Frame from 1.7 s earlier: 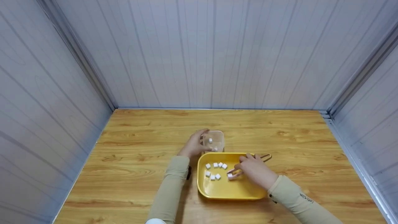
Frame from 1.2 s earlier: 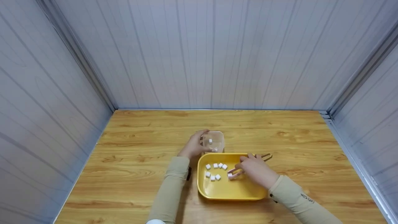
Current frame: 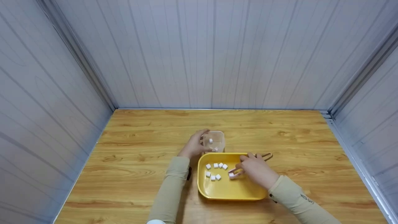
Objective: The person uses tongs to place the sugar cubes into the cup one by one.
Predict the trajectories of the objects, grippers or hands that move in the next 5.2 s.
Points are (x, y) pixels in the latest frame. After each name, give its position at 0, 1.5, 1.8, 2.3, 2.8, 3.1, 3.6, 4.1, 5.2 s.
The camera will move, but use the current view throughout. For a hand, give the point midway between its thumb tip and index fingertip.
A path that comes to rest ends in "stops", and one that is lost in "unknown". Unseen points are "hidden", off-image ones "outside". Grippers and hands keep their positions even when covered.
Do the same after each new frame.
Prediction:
pink-tipped metal tongs: (250, 166) (253, 156) (252, 151) (248, 142) (245, 137) (244, 137) (241, 135) stops
white sugar cube: (231, 175) (233, 165) (232, 160) (226, 150) (224, 143) (223, 141) (220, 140) (219, 140) (217, 142)
right hand: (240, 169) (242, 161) (242, 155) (236, 146) (234, 139) (232, 138) (231, 136) stops

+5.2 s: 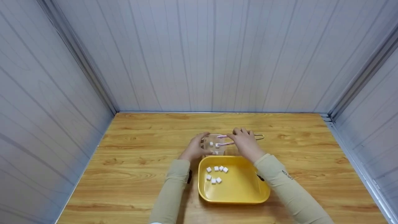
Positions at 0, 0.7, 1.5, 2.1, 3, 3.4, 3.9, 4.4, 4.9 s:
pink-tipped metal tongs: (240, 139) (243, 137) (244, 142) (241, 150) (237, 164) (237, 166) stops
right hand: (229, 140) (232, 136) (233, 142) (231, 150) (227, 166) (226, 169) (225, 171) stops

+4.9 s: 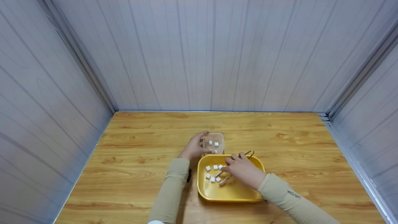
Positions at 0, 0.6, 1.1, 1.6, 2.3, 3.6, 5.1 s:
pink-tipped metal tongs: (236, 167) (236, 167) (236, 167) (237, 167) (242, 161) (241, 141) (239, 138)
white sugar cube: (218, 179) (220, 181) (220, 181) (221, 182) (223, 173) (220, 150) (219, 144)
right hand: (224, 171) (225, 174) (226, 174) (226, 174) (232, 166) (230, 145) (228, 140)

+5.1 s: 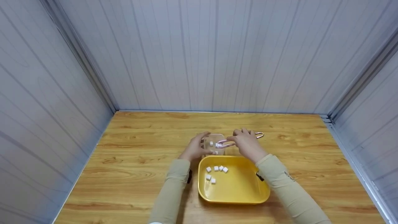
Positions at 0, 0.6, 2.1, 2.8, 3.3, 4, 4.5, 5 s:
pink-tipped metal tongs: (240, 139) (240, 140) (243, 141) (238, 149) (236, 158) (234, 168) (233, 169) (232, 170)
white sugar cube: (220, 145) hidden (219, 153) stops
right hand: (229, 141) (230, 140) (232, 143) (227, 151) (225, 160) (223, 172) (223, 173) (219, 174)

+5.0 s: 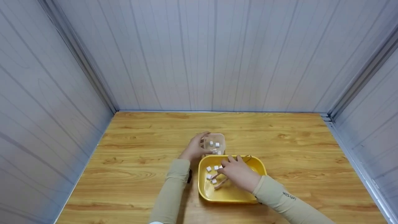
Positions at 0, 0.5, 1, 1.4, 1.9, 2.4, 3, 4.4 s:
pink-tipped metal tongs: (232, 170) (232, 170) (232, 170) (232, 170) (233, 170) (237, 165) (241, 154) (241, 137)
white sugar cube: (214, 182) (215, 183) (216, 184) (216, 184) (217, 184) (220, 178) (222, 165) (221, 144)
right hand: (219, 174) (220, 174) (220, 177) (221, 177) (219, 179) (225, 172) (231, 158) (230, 140)

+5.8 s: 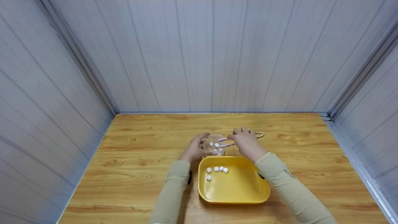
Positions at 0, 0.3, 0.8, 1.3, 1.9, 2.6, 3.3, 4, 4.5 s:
pink-tipped metal tongs: (241, 139) (241, 139) (242, 140) (241, 142) (235, 151) (229, 161) (226, 168) stops
right hand: (231, 140) (230, 140) (231, 141) (229, 143) (224, 150) (220, 164) (216, 170) (215, 172) (214, 174)

